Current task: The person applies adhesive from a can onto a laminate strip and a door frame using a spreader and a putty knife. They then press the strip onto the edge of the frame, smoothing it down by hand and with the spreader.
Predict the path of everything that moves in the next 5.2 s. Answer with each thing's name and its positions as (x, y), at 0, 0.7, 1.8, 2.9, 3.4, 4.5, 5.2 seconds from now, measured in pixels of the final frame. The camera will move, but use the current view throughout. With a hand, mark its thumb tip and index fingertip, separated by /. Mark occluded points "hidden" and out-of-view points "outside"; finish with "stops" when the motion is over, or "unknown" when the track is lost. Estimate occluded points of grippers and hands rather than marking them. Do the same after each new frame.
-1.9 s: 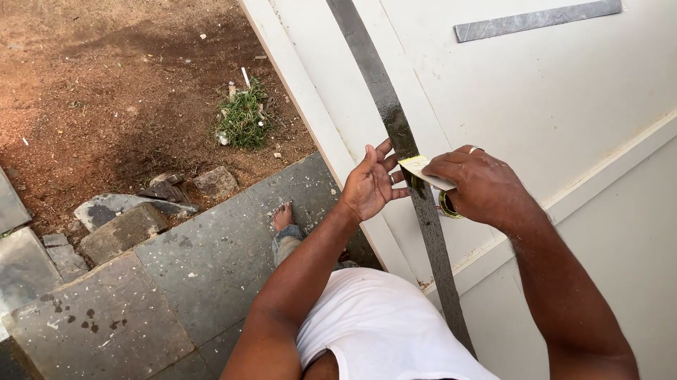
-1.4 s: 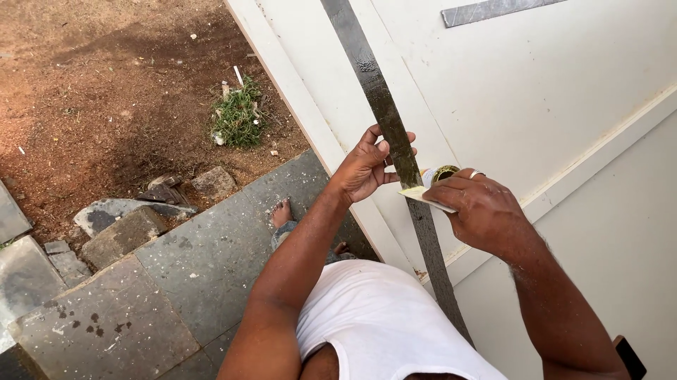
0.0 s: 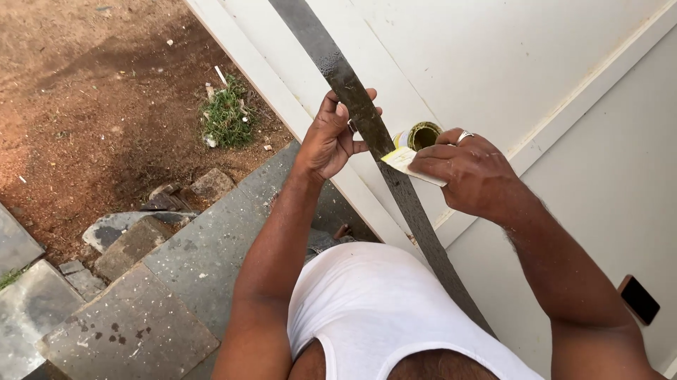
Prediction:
long grey laminate strip: (402, 190) (398, 178) (417, 208) (418, 209) (417, 209) (425, 216) (427, 233)
flat laminate spreader: (407, 164) (414, 204) (419, 188) (436, 191) (423, 186) (430, 190) (433, 212)
left hand: (346, 112)/(355, 98) (351, 125)/(370, 117) (372, 142)/(383, 129) (370, 146)/(382, 140) (372, 148)/(378, 139) (379, 159)/(394, 159) (377, 161)/(386, 155)
right hand: (445, 175)/(413, 171) (449, 211)/(420, 201) (457, 202)/(426, 195) (466, 198)/(436, 185) (461, 188)/(428, 190) (461, 208)/(436, 195) (471, 223)/(436, 218)

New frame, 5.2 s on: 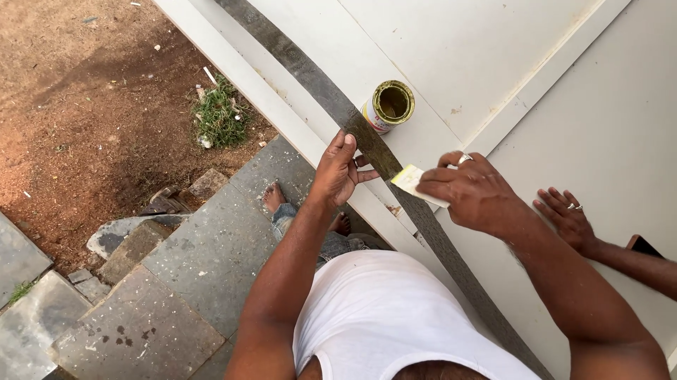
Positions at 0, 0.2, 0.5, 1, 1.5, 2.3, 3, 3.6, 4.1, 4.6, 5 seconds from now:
long grey laminate strip: (413, 205) (418, 205) (393, 171) (417, 202) (394, 172) (397, 187) (382, 175) (377, 191) stops
flat laminate spreader: (415, 183) (415, 181) (407, 196) (390, 160) (415, 195) (501, 247) (500, 231) (485, 250) (486, 260) (550, 304) (621, 322)
open adhesive can: (388, 106) (388, 106) (388, 106) (388, 106) (388, 106) (388, 106) (388, 106) (388, 106) (440, 145) (569, 250) (663, 295)
left hand: (351, 137)/(363, 130) (354, 137)/(370, 135) (352, 135)/(366, 130) (356, 137)/(368, 132) (351, 135)/(362, 131) (332, 131)/(343, 126) (299, 92)/(299, 72) (304, 97)/(275, 82) (406, 171)/(395, 116) (480, 234)/(511, 196) (535, 269)/(586, 239)
right hand: (454, 189)/(418, 188) (450, 198)/(417, 188) (437, 213)/(410, 197) (431, 171)/(400, 164) (449, 214)/(422, 202) (495, 253)/(495, 241) (505, 238)/(507, 230) (490, 260)/(492, 253) (493, 278)/(491, 277) (551, 327)/(546, 322) (652, 358)/(655, 354)

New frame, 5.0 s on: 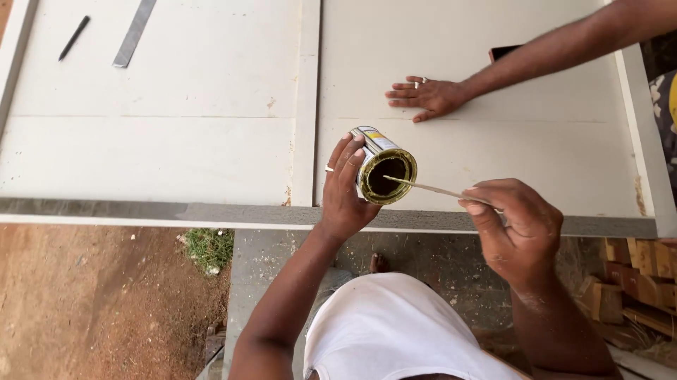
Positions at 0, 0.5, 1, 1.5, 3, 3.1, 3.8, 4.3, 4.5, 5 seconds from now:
flat laminate spreader: (434, 189) (371, 184) (335, 186) (309, 192) (250, 181) (229, 198) (212, 213) (224, 220) (211, 219) (217, 231)
open adhesive can: (382, 167) (343, 219) (288, 208) (241, 197) (202, 184) stops
left hand: (393, 185)/(360, 150) (380, 195)/(339, 159) (350, 190)/(308, 158) (321, 192)/(278, 169) (276, 204)/(225, 220) (264, 212)/(220, 240) (255, 217)/(232, 237) (254, 218)/(236, 237) (253, 220)/(239, 235) (260, 225)/(236, 234)
right hand: (475, 197)/(477, 191) (393, 189)/(387, 179) (357, 183)/(342, 178) (316, 195)/(310, 188) (268, 177)/(253, 156) (248, 193)/(229, 175) (231, 195)/(218, 203) (235, 206)/(226, 209) (220, 213)/(213, 214) (223, 222)/(216, 225)

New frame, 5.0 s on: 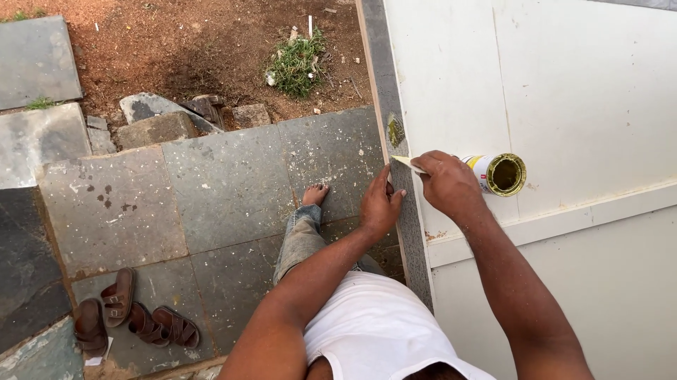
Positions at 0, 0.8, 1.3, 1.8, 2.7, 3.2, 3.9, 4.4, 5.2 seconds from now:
long grey laminate strip: (409, 216) (409, 215) (407, 215) (419, 215) (421, 214) (423, 219) (426, 225) (428, 226) (428, 239)
flat laminate spreader: (408, 164) (401, 120) (414, 151) (420, 140) (421, 163) (435, 167) (427, 181) (436, 191) (435, 223)
left hand: (402, 192)/(384, 163) (405, 197)/(388, 169) (405, 193)/(392, 188) (413, 187)/(410, 177) (392, 168)/(407, 161) (376, 159)/(417, 164) (375, 156)/(414, 161) (383, 157)/(421, 168) (383, 160)/(412, 168)
right hand: (423, 171)/(415, 161) (424, 126)/(406, 123) (432, 162)/(418, 156) (437, 149)/(427, 136) (447, 168)/(432, 165) (451, 181)/(440, 168) (452, 192)/(434, 183) (461, 207)/(446, 190) (463, 234)/(441, 224)

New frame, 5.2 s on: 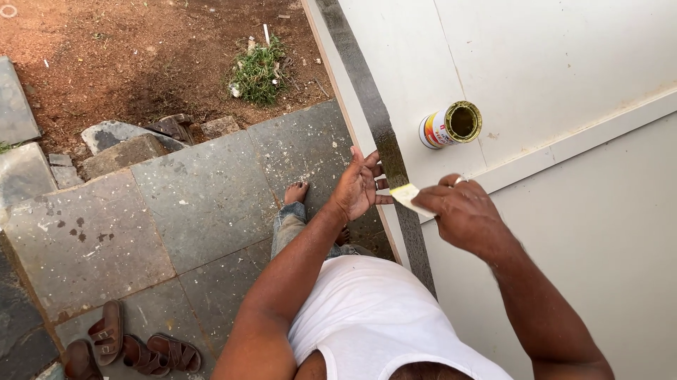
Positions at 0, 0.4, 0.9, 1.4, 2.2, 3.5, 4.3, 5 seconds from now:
long grey laminate strip: (406, 214) (410, 209) (410, 209) (406, 196) (417, 211) (417, 215) (415, 209) (421, 209)
flat laminate spreader: (410, 198) (413, 178) (410, 163) (417, 223) (431, 192) (418, 195) (447, 243) (431, 253)
left hand: (350, 147)/(382, 153) (355, 147)/(398, 157) (355, 151)/(396, 159) (355, 150)/(389, 156) (369, 154)/(403, 163) (369, 163)/(396, 171) (365, 165)/(395, 168) (372, 166)/(400, 167)
right hand: (439, 203)/(417, 198) (444, 193)/(422, 180) (443, 173)/(417, 165) (450, 233)/(422, 224) (461, 209)/(439, 196) (449, 207)/(427, 197) (473, 253)/(447, 241) (461, 268)/(434, 252)

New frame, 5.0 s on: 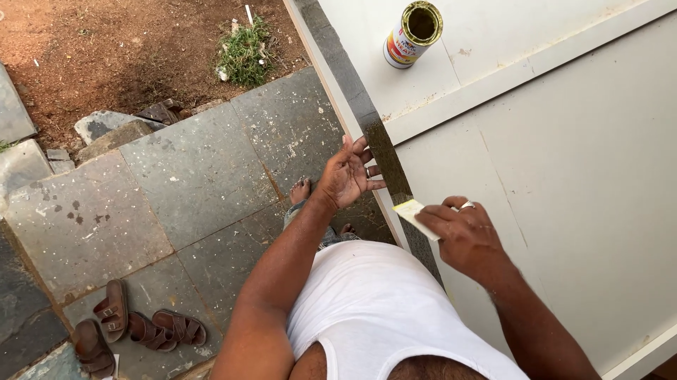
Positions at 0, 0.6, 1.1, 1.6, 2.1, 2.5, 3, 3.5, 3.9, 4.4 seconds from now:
long grey laminate strip: (390, 167) (381, 164) (378, 158) (403, 187) stops
flat laminate spreader: (416, 217) (444, 213) (452, 213) (494, 216) (582, 232) (583, 209) (542, 205) (512, 203) (551, 206) (522, 236)
open adhesive can: (413, 34) (413, 34) (413, 34) (413, 34) (553, 156) (566, 192) (561, 209) (553, 203) (535, 206) (508, 194)
left hand: (347, 136)/(379, 136) (358, 143)/(362, 131) (354, 130)/(360, 125) (426, 131)/(408, 69) (508, 182)/(532, 134) (511, 209)/(549, 172) (509, 219)/(544, 175) (500, 218)/(540, 179) (490, 219)/(526, 178) (481, 213)/(491, 161)
right hand: (447, 229)/(419, 216) (467, 228)/(447, 211) (471, 231)/(459, 211) (507, 231)/(513, 225) (629, 261)/(623, 258) (597, 230)/(611, 232) (543, 212)/(553, 210) (516, 209)/(518, 206) (577, 209)/(574, 210) (553, 231)/(548, 232)

